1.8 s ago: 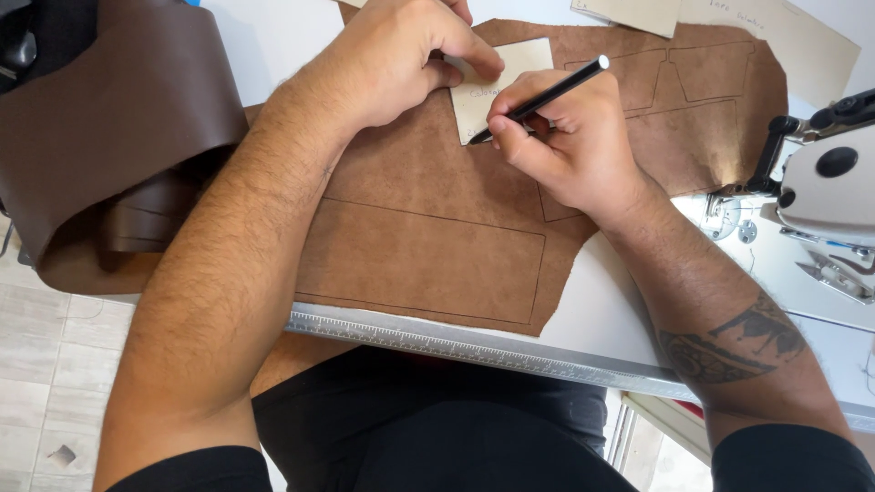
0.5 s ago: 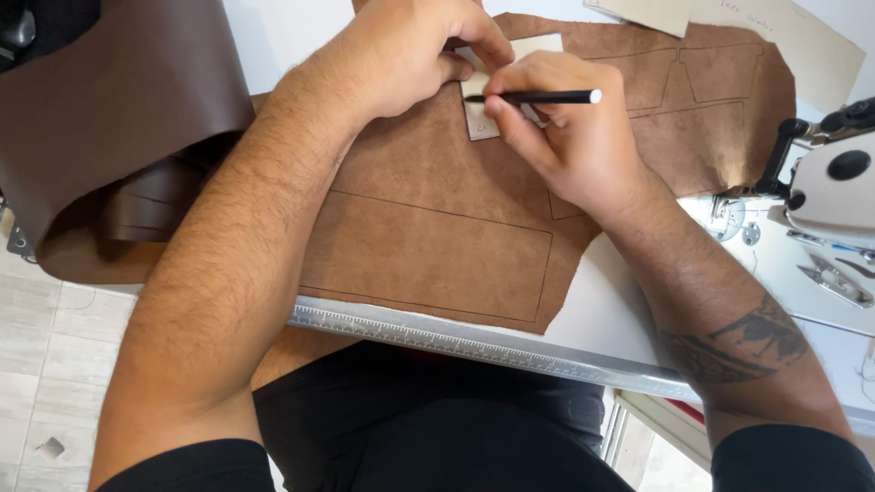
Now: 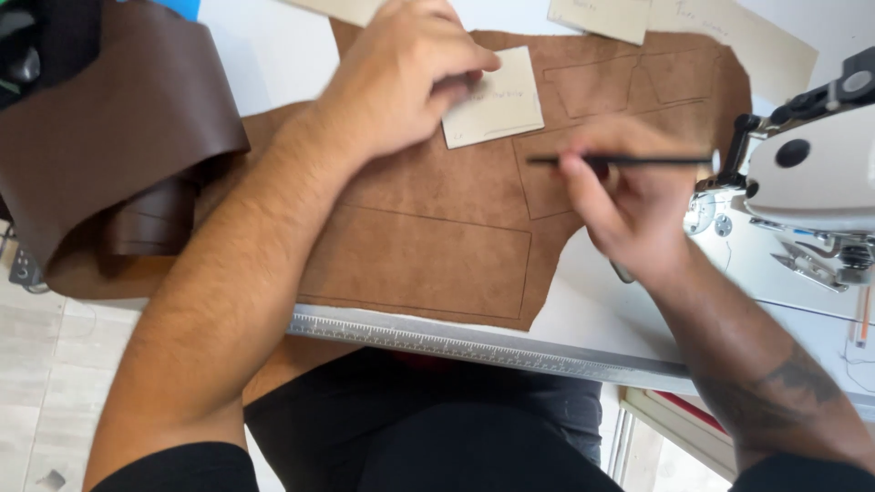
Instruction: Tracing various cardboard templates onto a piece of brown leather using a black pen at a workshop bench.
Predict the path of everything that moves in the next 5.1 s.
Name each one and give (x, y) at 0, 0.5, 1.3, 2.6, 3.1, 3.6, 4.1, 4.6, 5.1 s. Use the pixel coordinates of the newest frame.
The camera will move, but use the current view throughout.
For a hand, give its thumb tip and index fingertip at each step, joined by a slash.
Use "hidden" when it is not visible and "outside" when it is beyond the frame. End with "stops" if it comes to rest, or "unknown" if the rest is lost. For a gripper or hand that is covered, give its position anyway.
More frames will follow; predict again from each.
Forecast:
black pen: (622, 161) (681, 204) (653, 205) (646, 207) (638, 212) (453, 149) (442, 149) (541, 99) (455, 47)
square cardboard template: (489, 97) (471, 74) (387, 145) (394, 147) (394, 143) (379, 149) (367, 151) stops
left hand: (473, 89)/(496, 61) (455, 143)/outside (385, 200)/(381, 139) (359, 178)/(389, 149) (298, 121)/(324, 98) (272, 144)/(296, 118) (305, 147)/(325, 143) (366, 171)/(387, 153) (402, 180)/(386, 173)
right hand: (566, 151)/(564, 156) (638, 186)/(634, 190) (609, 190)/(609, 195) (599, 193)/(600, 198) (600, 196)/(584, 183) (417, 199)/(429, 151) (403, 202)/(421, 153) (496, 84)/(478, 52) (421, 58)/(435, 85)

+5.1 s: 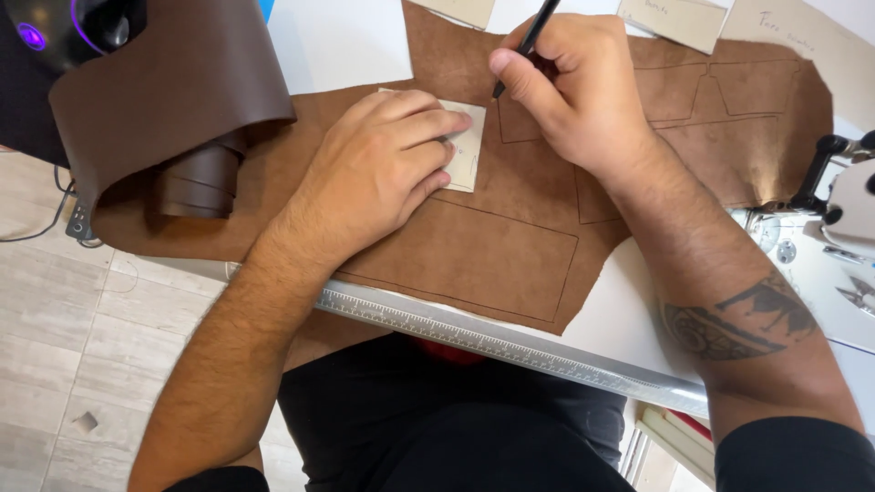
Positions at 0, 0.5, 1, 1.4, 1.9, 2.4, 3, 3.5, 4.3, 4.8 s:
black pen: (529, 41) (514, 45) (510, 47) (508, 49) (502, 60) (500, 93) (494, 107) (570, 78) (533, 149) (534, 160)
left hand: (457, 172)/(442, 163) (459, 169)/(445, 161) (459, 168)/(446, 162) (457, 169)/(444, 163) (459, 172)/(443, 163) (460, 172)/(449, 161) (460, 172)/(450, 158) (451, 162)/(462, 144) (443, 160)/(450, 164) (444, 161)/(449, 165)
right hand: (494, 50)/(503, 78) (481, 62)/(519, 94) (477, 63)/(521, 94) (476, 65)/(533, 94) (467, 92)/(513, 110) (461, 147)/(477, 156) (458, 168)/(482, 177) (500, 107)/(503, 134) (481, 171)/(476, 182) (480, 176)/(483, 186)

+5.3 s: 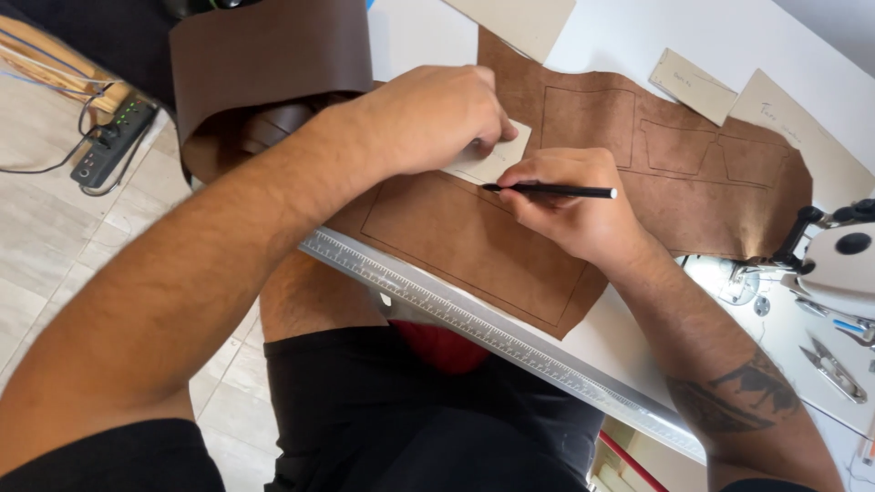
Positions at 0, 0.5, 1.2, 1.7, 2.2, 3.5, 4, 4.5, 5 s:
black pen: (550, 190) (494, 188) (572, 174) (527, 76) (481, 133) (479, 121) (482, 108) (485, 93) (490, 84)
left hand: (462, 152)/(469, 161) (449, 148)/(475, 157) (479, 154)/(484, 159) (578, 253)/(539, 161) (570, 263)/(534, 168) (571, 261)/(536, 168) (571, 260)/(536, 174) (571, 261)/(536, 160) (570, 262)/(534, 160)
right hand: (500, 188)/(501, 189) (453, 182)/(448, 176) (507, 164)/(512, 159) (489, 87)/(470, 96) (458, 138)/(447, 143) (452, 130)/(445, 137) (453, 115)/(448, 125) (457, 98)/(453, 114) (464, 94)/(458, 106)

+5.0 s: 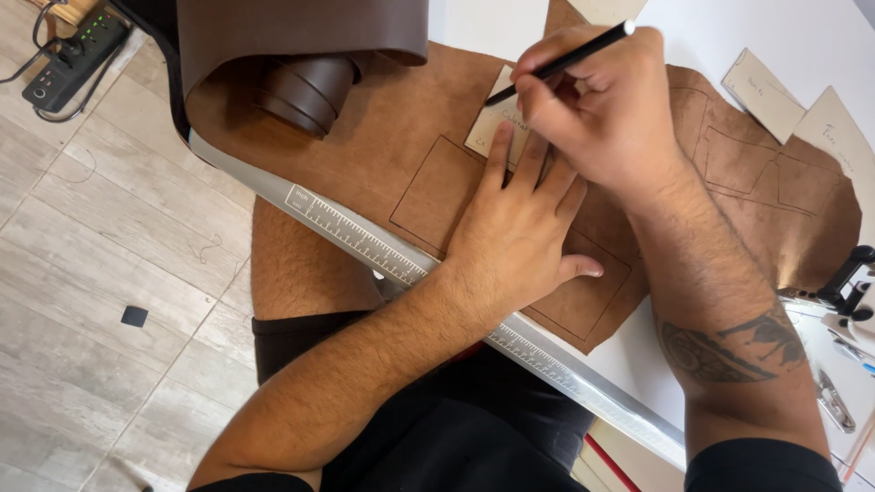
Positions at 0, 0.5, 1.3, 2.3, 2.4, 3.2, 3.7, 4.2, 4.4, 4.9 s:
black pen: (559, 64) (562, 42) (561, 32) (578, 39) (576, 39) (681, 110) stops
right hand: (525, 72)/(516, 86) (533, 48)/(540, 78) (548, 31)/(543, 47) (551, 39)/(545, 68) (549, 38)/(543, 66) (636, 101)/(636, 112) (638, 104)/(638, 117) stops

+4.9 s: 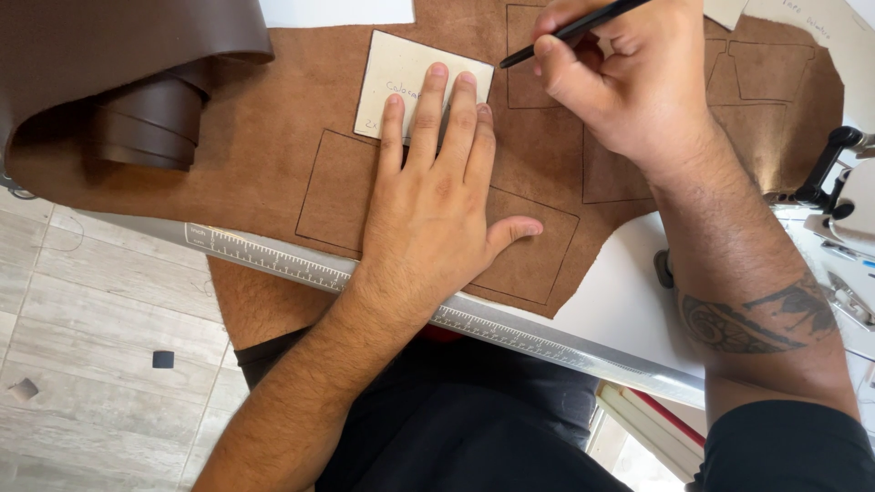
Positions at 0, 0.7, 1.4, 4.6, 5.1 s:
black pen: (580, 26) (565, 31) (663, 372) (707, 419) (707, 414)
square cardboard template: (421, 92) (423, 91) (441, 113) hidden outside
left hand: (545, 232)/(482, 109) (545, 232)/(482, 108) (505, 208)/(482, 110) unknown
right hand: (542, 34)/(542, 56) (539, 37)/(536, 52) (648, 353)/(633, 331) (697, 400)/(693, 387) (695, 395)/(692, 384)

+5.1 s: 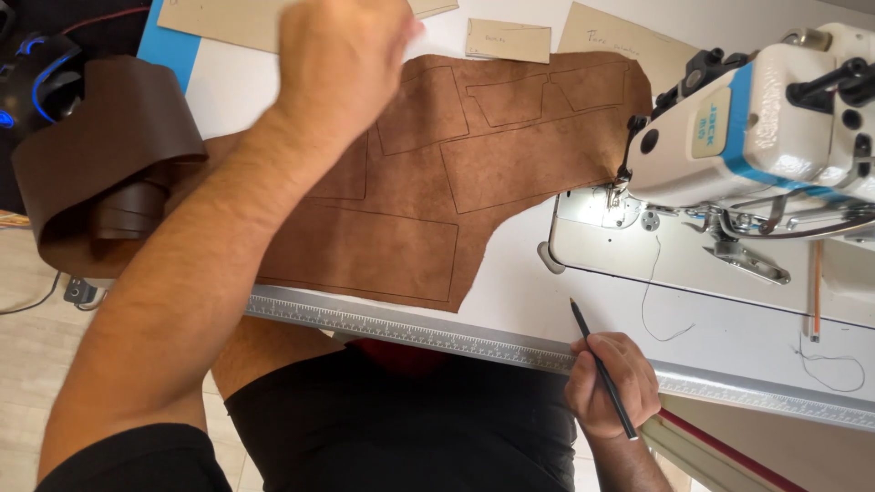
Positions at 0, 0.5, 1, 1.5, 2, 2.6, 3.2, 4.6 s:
black pen: (603, 368) (601, 366) (600, 364) (597, 363) (600, 366) (598, 357) (524, 314) (616, 40)
small rectangular cardboard template: (509, 41) (506, 46) (480, 90) (401, 188) (182, 106) (202, 258) (153, 302) (108, 195)
right hand: (588, 351)/(589, 344) (588, 350)/(589, 341) (589, 351)/(591, 342) (584, 347)/(583, 338) (587, 351)/(588, 342) (601, 340)/(584, 341) (507, 325)/(499, 299) (560, 79)/(584, 48)

